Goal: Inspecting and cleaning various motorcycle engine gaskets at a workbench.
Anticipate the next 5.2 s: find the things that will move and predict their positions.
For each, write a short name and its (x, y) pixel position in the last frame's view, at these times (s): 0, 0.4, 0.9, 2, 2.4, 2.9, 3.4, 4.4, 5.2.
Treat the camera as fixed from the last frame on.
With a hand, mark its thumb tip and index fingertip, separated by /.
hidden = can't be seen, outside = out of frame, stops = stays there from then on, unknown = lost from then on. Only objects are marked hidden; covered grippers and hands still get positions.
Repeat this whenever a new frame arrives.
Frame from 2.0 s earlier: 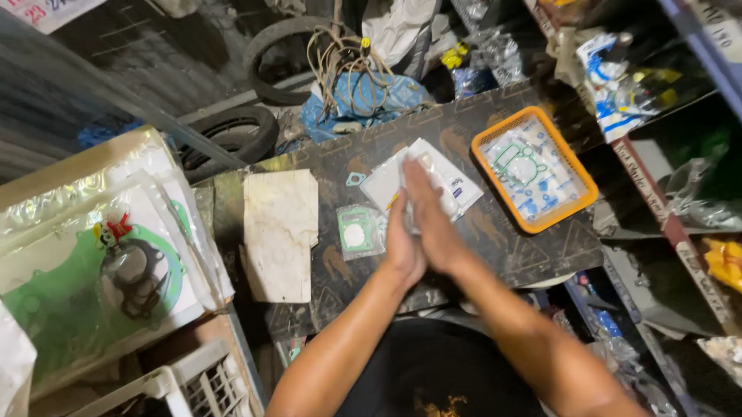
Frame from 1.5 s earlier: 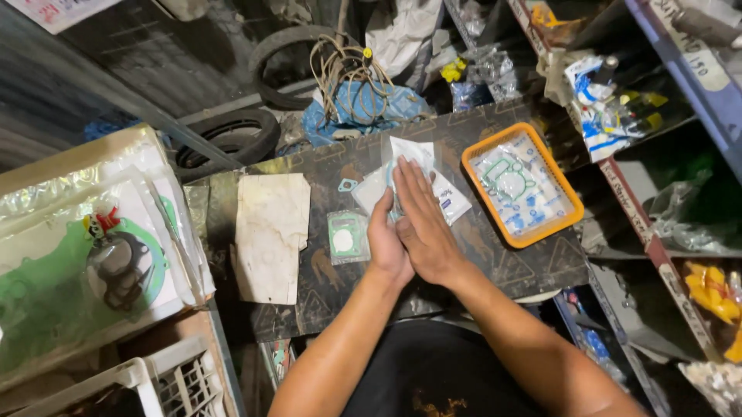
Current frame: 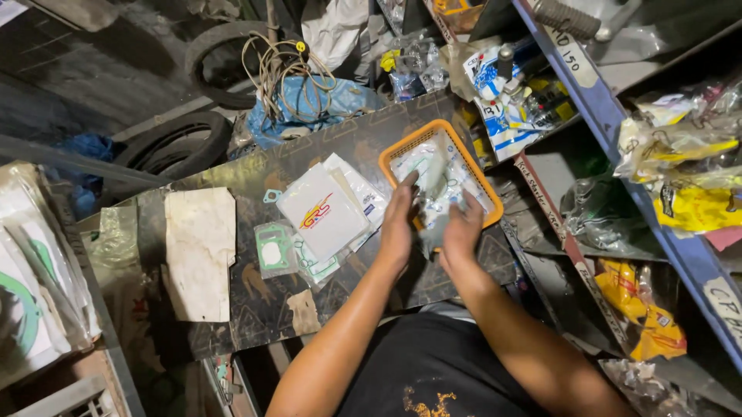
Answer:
grey-green cleaning rag: (434, 232) (384, 249) (319, 264) (312, 278) (317, 216) (320, 239) (299, 229) (236, 242) (293, 249)
small green gasket packet: (275, 250) (275, 250) (275, 250) (292, 250) (274, 253) (311, 245) (295, 240) (223, 256) (259, 254)
left hand: (406, 189)/(417, 171) (365, 231)/(368, 228) (303, 269)/(309, 263) (302, 264)/(300, 243) (246, 247)/(279, 229) (280, 231)/(311, 216) (247, 228)/(292, 198) (185, 242)/(228, 221) (237, 238)/(252, 229)
right hand: (452, 204)/(466, 191) (395, 213)/(393, 204) (310, 273)/(314, 248) (303, 251)/(299, 250) (336, 197)/(326, 185) (320, 247)/(320, 227) (309, 292)/(292, 243) (248, 300)/(225, 245) (283, 249)/(278, 243)

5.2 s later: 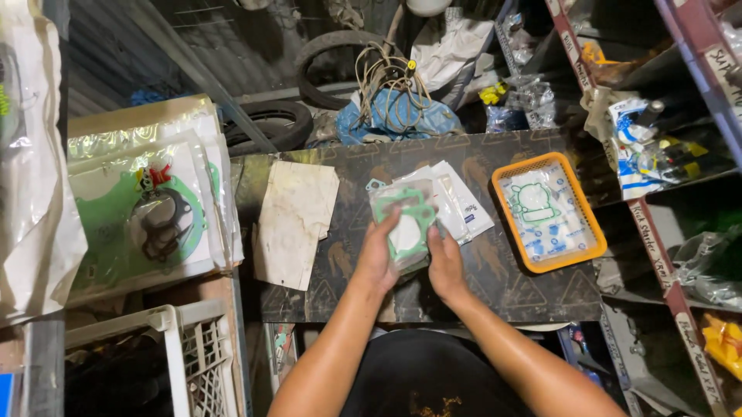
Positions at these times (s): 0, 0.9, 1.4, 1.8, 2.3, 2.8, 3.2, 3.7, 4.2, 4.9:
grey-green cleaning rag: (437, 232) (427, 220) (416, 205) (420, 203) (427, 199) (434, 195) (441, 195) (450, 193) (500, 239) (555, 288)
small green gasket packet: (406, 228) (393, 229) (407, 236) (409, 220) (424, 198) (419, 233) (418, 235) (433, 227) (442, 216) (528, 249)
left hand: (400, 207)/(402, 204) (375, 204)/(401, 186) (388, 195)/(420, 193) (394, 207)/(425, 199) (409, 177)/(423, 174) (410, 209)/(431, 206) (405, 215)/(424, 211) (437, 210)/(454, 203) (436, 216)/(447, 211) (521, 235)/(505, 222)
right hand: (433, 228)/(417, 224) (449, 204)/(452, 187) (411, 221)/(427, 182) (413, 223)/(416, 189) (409, 261)/(403, 214) (428, 246)/(434, 199) (434, 252)/(439, 205) (439, 242)/(450, 195) (443, 253)/(441, 223) (554, 236)/(544, 236)

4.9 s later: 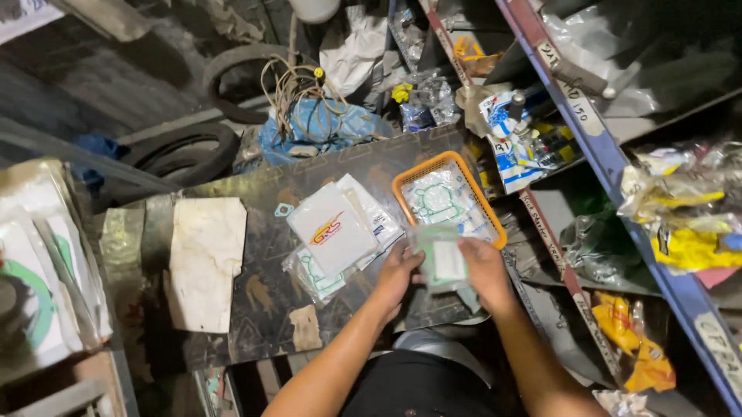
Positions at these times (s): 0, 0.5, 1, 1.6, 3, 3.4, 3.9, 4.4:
grey-green cleaning rag: (468, 297) (420, 258) (363, 259) (354, 284) hidden (293, 247) (289, 264) hidden
small green gasket packet: (443, 258) (438, 202) stops
white GRS gasket kit packet: (332, 228) (332, 228) (332, 228) (293, 266) (331, 252) (326, 234) (303, 213) (302, 214)
left hand: (421, 252)/(412, 237) (380, 275)/(380, 265) (329, 293)/(336, 284) (336, 270)/(324, 261) (317, 291)/(324, 255) (319, 259)/(321, 239) (285, 240)/(288, 228) (285, 235)/(294, 223)
right hand: (460, 244)/(454, 244) (427, 240)/(426, 230) (367, 254)/(371, 237) (346, 279)/(356, 267) (312, 255)/(301, 230) (301, 254)/(294, 223) (290, 283)/(282, 242) (335, 235)/(333, 203)

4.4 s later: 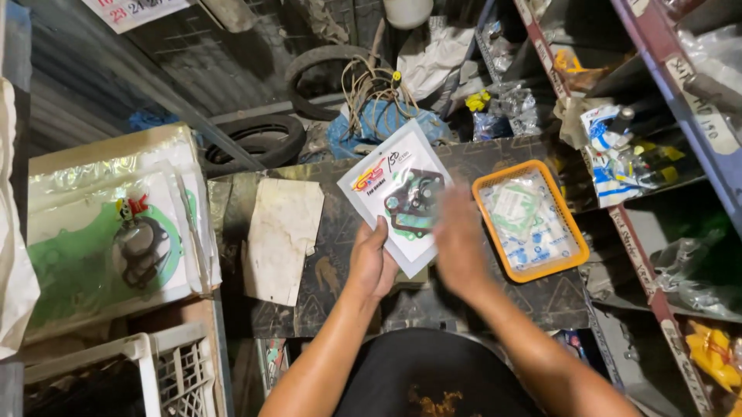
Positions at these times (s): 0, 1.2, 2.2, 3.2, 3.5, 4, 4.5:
grey-green cleaning rag: hidden (442, 253) hidden hidden hidden hidden (469, 282)
white GRS gasket kit packet: (401, 197) (436, 236) (420, 240) (420, 240) (420, 240) (420, 240) (432, 253)
left hand: (381, 216)/(388, 206) (418, 237)/(421, 233) (404, 292)/(403, 268) stops
right hand: (437, 222)/(438, 190) (446, 270)/(431, 254) (404, 290)/(394, 258) (399, 242)/(405, 224) (433, 260)/(447, 235) (423, 282)/(425, 261) (453, 284)/(472, 267)

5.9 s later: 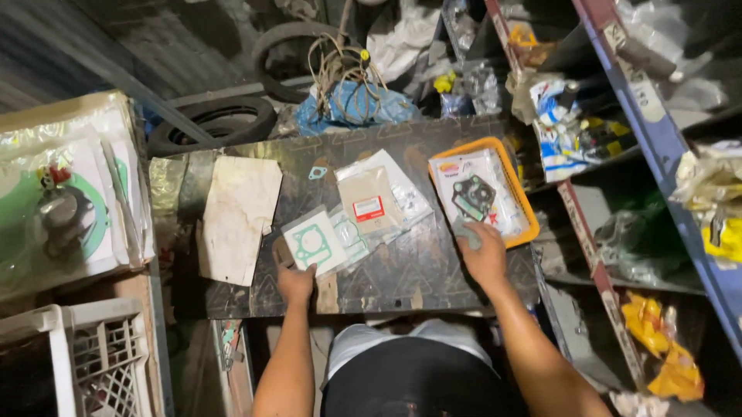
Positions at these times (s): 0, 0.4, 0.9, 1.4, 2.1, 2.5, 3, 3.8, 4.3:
grey-green cleaning rag: (467, 234) (463, 241) (458, 219) (446, 224) (428, 223) (463, 174) (448, 182) (413, 237) (416, 219)
packet with green gasket on white card: (312, 242) (361, 241) (416, 236) (405, 247) (407, 208) (440, 219) (433, 218) (379, 210) (389, 204)
left hand: (315, 264)/(291, 262) (345, 252)/(342, 257) (409, 249)/(407, 232) (368, 244)/(393, 217) (385, 213)/(405, 201) (409, 212)/(437, 196) (409, 206)/(437, 187) (361, 210)/(378, 181) (377, 206)/(393, 190)
right hand: (460, 240)/(464, 225) (456, 249)/(460, 234) (448, 233)/(448, 209) (438, 241)/(433, 218) (437, 248)/(423, 218) (461, 188)/(452, 180) (440, 216)/(424, 189) (438, 263)/(398, 230) (438, 242)/(414, 210)

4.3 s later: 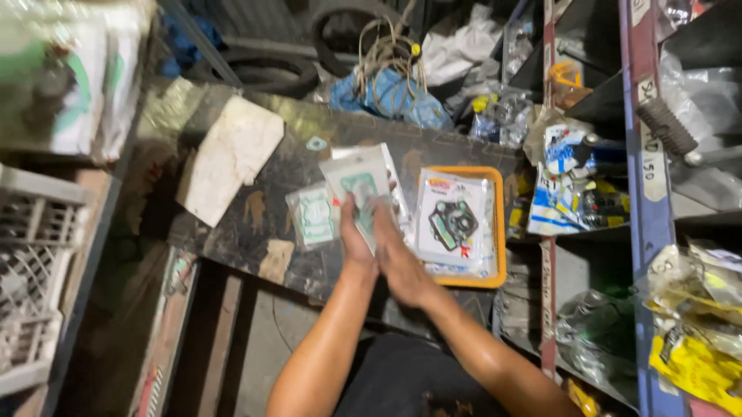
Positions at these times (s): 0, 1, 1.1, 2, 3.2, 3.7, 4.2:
grey-green cleaning rag: (369, 217) (432, 192) (430, 192) (399, 188) (383, 252) (386, 249) (486, 237)
packet with green gasket on white card: (362, 197) (430, 226) (410, 219) (404, 227) (338, 211) (360, 205) (446, 220)
left hand: (341, 192)/(367, 183) (361, 190)/(385, 184) (362, 190)/(387, 183) (416, 219)/(397, 182) (293, 201)/(318, 182) (318, 215)/(366, 202) (409, 236)/(408, 220)
right hand: (377, 246)/(375, 208) (430, 217)/(431, 193) (412, 236)/(404, 214) (411, 213)/(409, 180) (368, 244)/(369, 240) (371, 264)/(373, 229) (471, 238)/(484, 239)

